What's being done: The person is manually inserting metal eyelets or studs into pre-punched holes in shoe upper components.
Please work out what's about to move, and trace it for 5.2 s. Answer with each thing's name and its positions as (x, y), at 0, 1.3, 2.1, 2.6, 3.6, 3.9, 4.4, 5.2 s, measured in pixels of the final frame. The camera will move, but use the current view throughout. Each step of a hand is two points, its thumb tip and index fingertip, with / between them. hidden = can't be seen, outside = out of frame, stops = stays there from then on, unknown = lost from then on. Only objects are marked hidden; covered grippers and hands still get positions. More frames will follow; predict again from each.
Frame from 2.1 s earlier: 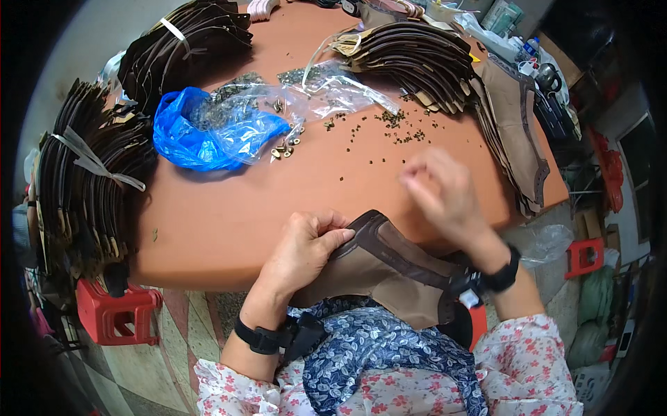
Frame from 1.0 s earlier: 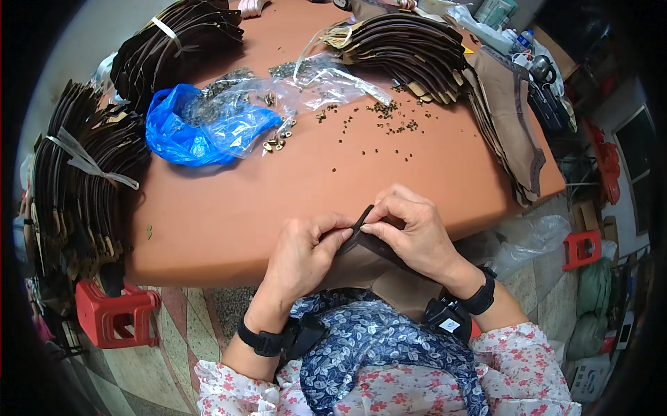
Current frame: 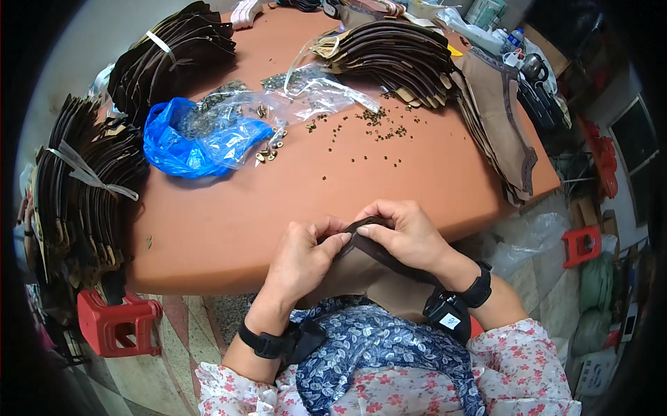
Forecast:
brown shoe upper with dark trim: (375, 274) (353, 250) (351, 243) (341, 252) (345, 258) (346, 258) (351, 244) (352, 248)
left hand: (345, 237)/(349, 230) (336, 218)/(344, 208) (331, 215)/(339, 205) (335, 214)/(341, 201) (336, 221)/(343, 210) stops
right hand: (364, 230)/(357, 224) (428, 127)/(426, 126) (405, 117)/(408, 115) (364, 206)/(368, 201) (353, 207)/(355, 200) (355, 214)/(350, 208) (399, 121)/(398, 118) (435, 159)/(439, 157)

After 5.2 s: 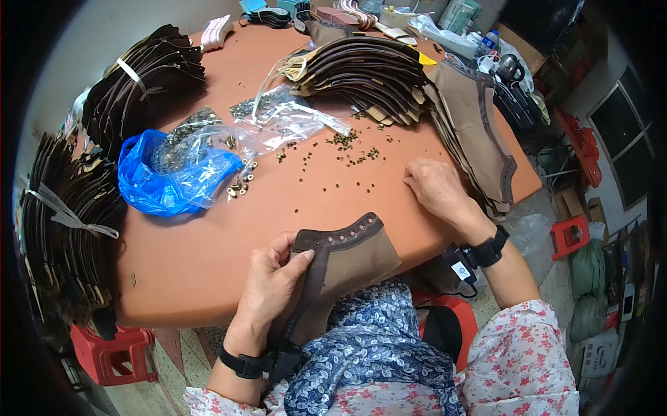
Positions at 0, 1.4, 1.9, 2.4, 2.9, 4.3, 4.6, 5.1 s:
brown shoe upper with dark trim: (328, 279) (329, 277) (330, 279) (330, 279) (331, 278) (324, 289) stops
right hand: (409, 177)/(413, 175) (403, 184)/(405, 181) (409, 185)/(410, 182) (415, 185)/(411, 179) (406, 183)/(404, 179) (325, 239)/(329, 236) (323, 238)/(326, 230) (320, 244)/(324, 237)

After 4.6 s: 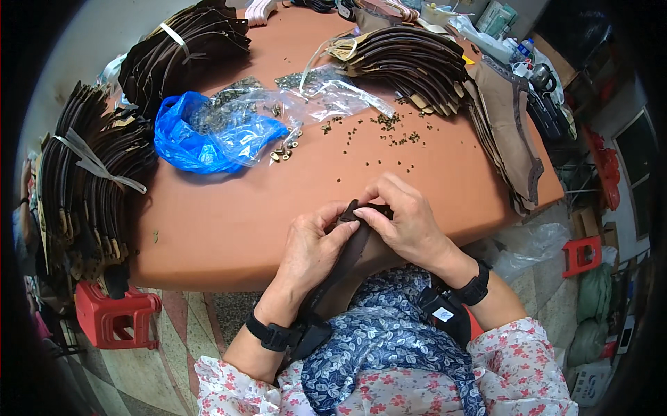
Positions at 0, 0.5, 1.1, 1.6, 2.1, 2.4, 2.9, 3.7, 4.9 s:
brown shoe upper with dark trim: (356, 262) (354, 263) (356, 263) (363, 262) (366, 263) (365, 259) (364, 267) (373, 278) (505, 116)
left hand: (353, 224)/(358, 210) (346, 218)/(351, 215) (348, 220)/(355, 215) (351, 228)/(355, 217) (355, 232)/(356, 224) (353, 225)/(355, 216) (352, 227)/(351, 215) (366, 236)/(369, 225) (303, 211)/(302, 206)
right hand: (364, 209)/(368, 201) (361, 213)/(366, 208) (362, 213)/(367, 209) (364, 215)/(362, 211) (363, 218)/(363, 214) (370, 209)/(363, 207) (365, 212)/(362, 208) (372, 250)/(366, 235) (512, 89)/(511, 81)

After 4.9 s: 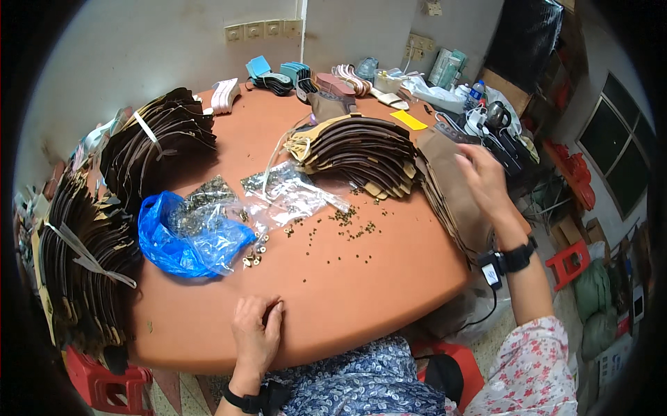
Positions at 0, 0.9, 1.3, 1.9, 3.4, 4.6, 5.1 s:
brown shoe upper with dark trim: hidden (369, 71) (368, 241) (341, 347) (351, 355) (325, 363) (326, 364)
left hand: (278, 306)/(276, 302) (280, 306)/(278, 301) (259, 308)/(241, 264) (281, 315)/(279, 308) (306, 322)/(309, 322) stops
right hand: (461, 158)/(460, 148) (413, 75)/(406, 66) (448, 240)/(439, 221) (396, 330)/(390, 323) (365, 222)/(368, 219) (324, 319)/(319, 313) (325, 332)/(315, 318)

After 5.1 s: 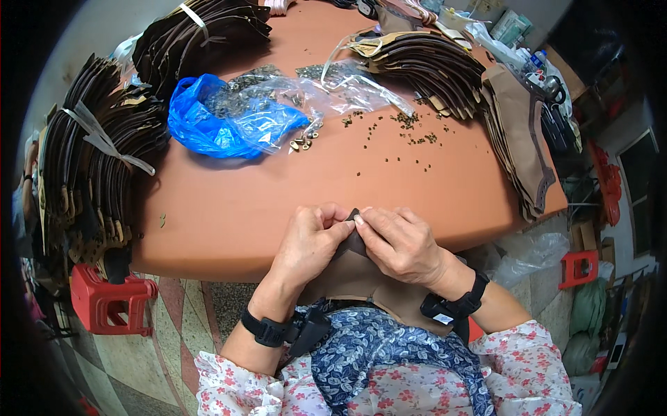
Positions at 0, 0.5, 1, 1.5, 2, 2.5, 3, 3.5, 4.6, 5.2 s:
brown shoe upper with dark trim: (363, 279) (366, 279) (392, 277) (394, 276) (394, 276) (393, 276) (378, 281) (371, 279) (375, 281) (386, 283)
left hand: (351, 223)/(354, 224) (354, 221)/(357, 220) (349, 222)/(353, 223) (347, 224)/(350, 223) (348, 223)/(351, 223) (351, 221)/(354, 221) (346, 239)/(350, 232) (341, 243)/(348, 236) (340, 245)/(348, 233) (345, 242)/(348, 238)
right hand: (370, 240)/(363, 220) (375, 243)/(361, 224) (423, 151)/(423, 148) (414, 144)/(413, 145) (407, 146)/(410, 141) (409, 143)/(412, 143) (377, 228)/(375, 226) (367, 231)/(367, 227) (362, 228)/(368, 228) (453, 239)/(454, 228)

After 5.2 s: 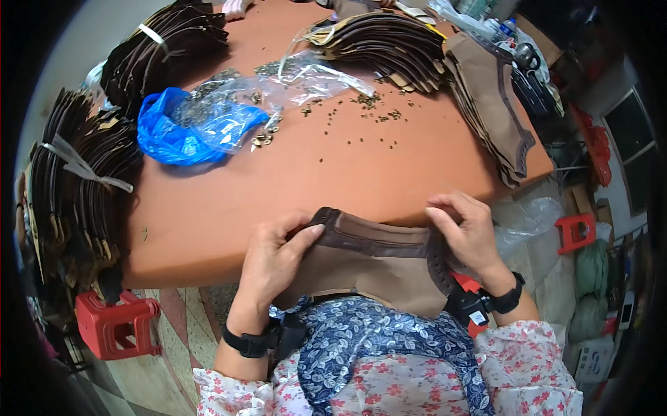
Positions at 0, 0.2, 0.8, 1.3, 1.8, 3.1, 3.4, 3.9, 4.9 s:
brown shoe upper with dark trim: (365, 266) (368, 265) (389, 256) (357, 224) (356, 223) (343, 242) (344, 243) (357, 227) (356, 221)
left hand: (317, 229)/(321, 225) (318, 229)/(322, 228) (356, 217)/(352, 197) (330, 197)/(333, 200) (330, 194)/(335, 198) (334, 195)/(344, 194) (329, 195)/(341, 195) stops
right hand: (429, 215)/(430, 203) (439, 264)/(437, 255) (424, 236)/(409, 224) (401, 106)/(399, 104) (385, 104)/(386, 98) (353, 198)/(348, 187) (352, 208)/(345, 194) (393, 152)/(385, 146) (411, 133)/(413, 129)

